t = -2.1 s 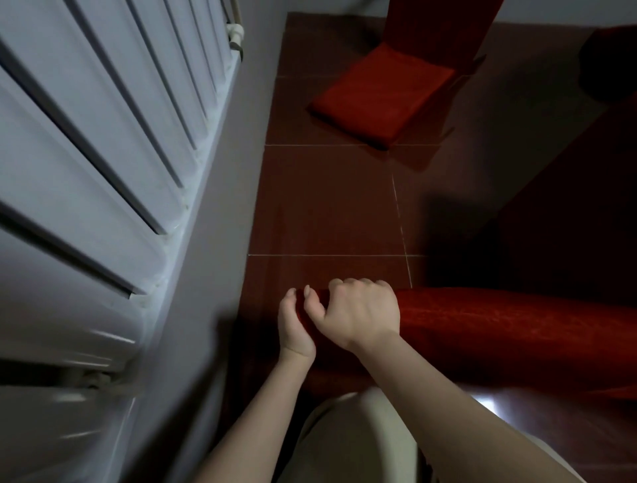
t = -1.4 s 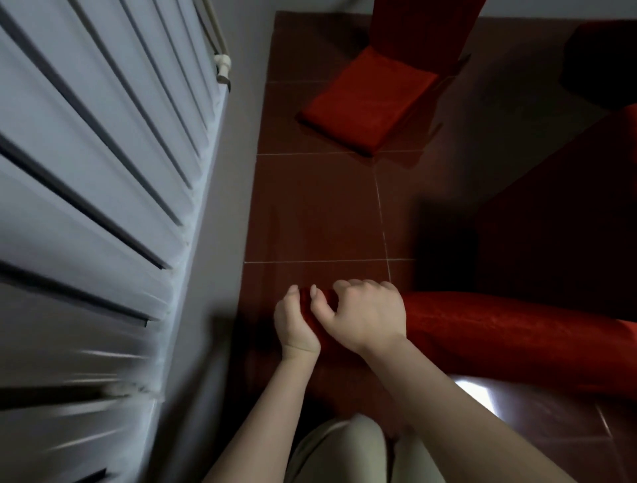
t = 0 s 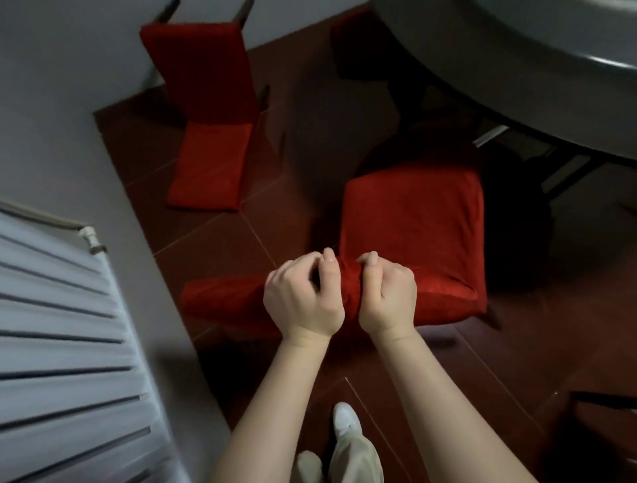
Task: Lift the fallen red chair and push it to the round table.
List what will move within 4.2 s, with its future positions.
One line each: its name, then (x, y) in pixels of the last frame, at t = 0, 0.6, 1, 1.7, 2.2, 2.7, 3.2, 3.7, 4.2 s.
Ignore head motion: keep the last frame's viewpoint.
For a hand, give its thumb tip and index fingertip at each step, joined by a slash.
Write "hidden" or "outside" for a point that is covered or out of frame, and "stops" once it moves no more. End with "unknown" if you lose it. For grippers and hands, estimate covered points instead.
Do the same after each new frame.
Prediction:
red upholstered chair: (398, 249) (410, 248) (404, 246) (433, 264) (479, 284) (474, 277) (479, 220) stops
left hand: (324, 249)/(331, 280) (371, 231)/(370, 262) (375, 237)/(363, 268) (460, 286)/(434, 310) (599, 347)/(562, 356) (596, 354)/(555, 339) (349, 246)/(333, 210) (64, 165)/(59, 119) (13, 77)/(8, 42)
right hand: (376, 251)/(353, 273) (429, 246)/(387, 261) (460, 255)/(412, 267) (552, 304)/(543, 329) outside outside (435, 227)/(451, 181) (124, 187)/(98, 87) (55, 93)/(40, 13)

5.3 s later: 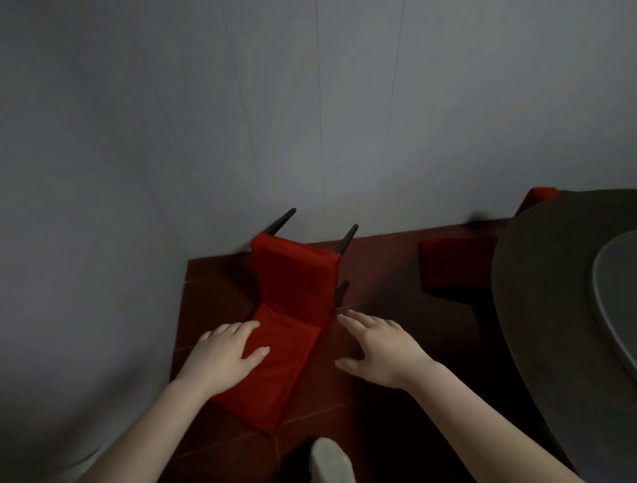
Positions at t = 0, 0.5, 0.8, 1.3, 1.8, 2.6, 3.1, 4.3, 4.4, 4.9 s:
left hand: (269, 343)/(259, 316) (282, 260)/(271, 249) (274, 250)/(258, 245) (286, 273)/(268, 283) (288, 313)/(278, 324) (283, 379)/(293, 394) (281, 388)/(290, 395) (283, 383)/(286, 391) (284, 383)/(287, 392) (290, 388)/(293, 396)
right hand: (334, 358)/(337, 307) (314, 265)/(311, 237) (311, 251)/(300, 230) (310, 254)/(298, 247) (296, 289)/(302, 293) (293, 351)/(305, 354) (292, 355)/(299, 363) (292, 362)/(298, 363) (292, 362)/(299, 363) (296, 367)/(304, 367)

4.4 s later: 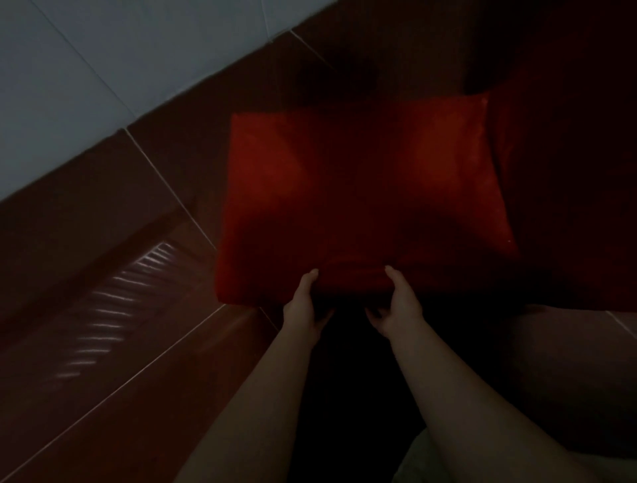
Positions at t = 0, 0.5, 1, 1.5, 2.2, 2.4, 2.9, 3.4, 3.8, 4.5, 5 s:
red upholstered chair: (473, 189) (467, 202) (470, 210) (498, 182) (522, 124) (539, 103) (545, 66) (537, 36) (505, 33) (521, 21) (515, 30)
left hand: (321, 268)/(312, 283) (319, 288)/(310, 304) (303, 283)/(300, 299) (299, 248)/(300, 271) (264, 170)/(311, 238) (275, 126)/(287, 204) (290, 57)/(271, 117) (326, 36)/(300, 129) (309, 39)/(283, 132) (299, 39)/(274, 132) (298, 48)/(266, 135)
right hand: (380, 261)/(389, 276) (374, 280)/(386, 295) (362, 273)/(373, 291) (374, 238)/(379, 262) (389, 145)/(403, 184) (392, 107)/(409, 158) (410, 46)/(408, 105) outside/(480, 90) outside/(538, 67) outside/(383, 61) (361, 5)/(384, 62)

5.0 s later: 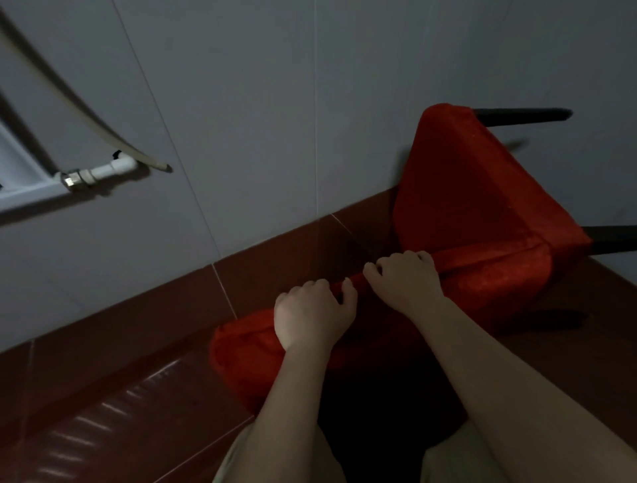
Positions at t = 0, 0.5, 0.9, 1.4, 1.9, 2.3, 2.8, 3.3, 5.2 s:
red upholstered chair: (458, 259) (468, 300) (472, 318) (464, 327) (459, 334) (447, 333) (408, 342) (398, 350) (350, 315)
left hand: (346, 278)/(327, 309) (319, 285)/(296, 312) (314, 280)/(287, 311) (313, 288)/(291, 322) (319, 315)/(295, 356) (258, 316)/(253, 329) (185, 335)/(205, 340) (152, 356)/(192, 344) unknown
right hand: (374, 259)/(384, 278) (355, 280)/(359, 280) (348, 282)/(365, 311) (351, 289)/(368, 316) (358, 311)/(375, 334) (300, 317)/(319, 302) (203, 339)/(232, 347) (175, 343)/(218, 364) (50, 287)/(124, 303)

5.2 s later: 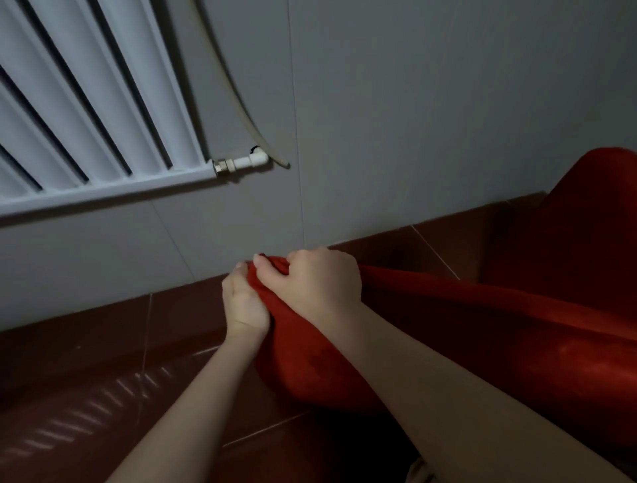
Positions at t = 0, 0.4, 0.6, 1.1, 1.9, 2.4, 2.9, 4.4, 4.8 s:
red upholstered chair: (518, 324) (498, 284) (498, 272) outside outside outside outside outside outside
right hand: (259, 254)/(297, 277) (267, 160)/(318, 198) (321, 78)/(374, 140) unknown

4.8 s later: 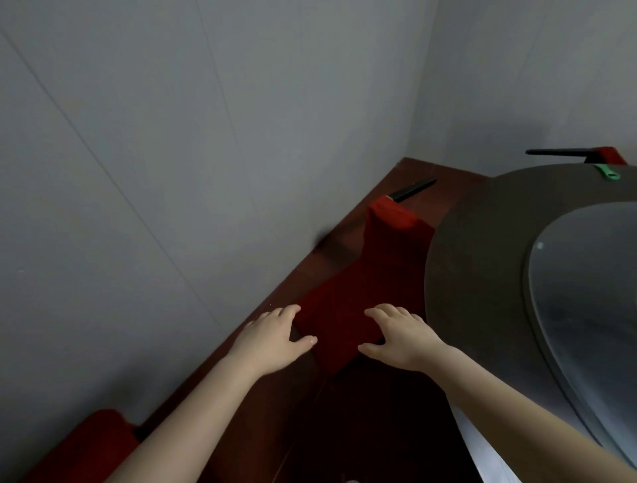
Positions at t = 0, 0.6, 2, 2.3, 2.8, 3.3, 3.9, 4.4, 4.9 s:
red upholstered chair: (376, 274) (376, 274) (376, 274) (376, 274) (376, 274) (376, 274) (341, 318) (339, 315) (343, 312)
left hand: (317, 333)/(298, 300) (311, 277)/(304, 257) (297, 271)/(290, 281) (299, 283)/(294, 293) (304, 317)/(297, 328) (310, 326)/(305, 336) (311, 327)/(308, 337) (308, 331)/(302, 335) (312, 320)/(308, 330)
right hand: (357, 342)/(364, 304) (337, 294)/(356, 274) (315, 283)/(318, 299) (309, 300)/(307, 316) (318, 335)/(312, 350) (318, 343)/(311, 353) (323, 340)/(317, 345) (320, 332)/(313, 336) (324, 328)/(319, 329)

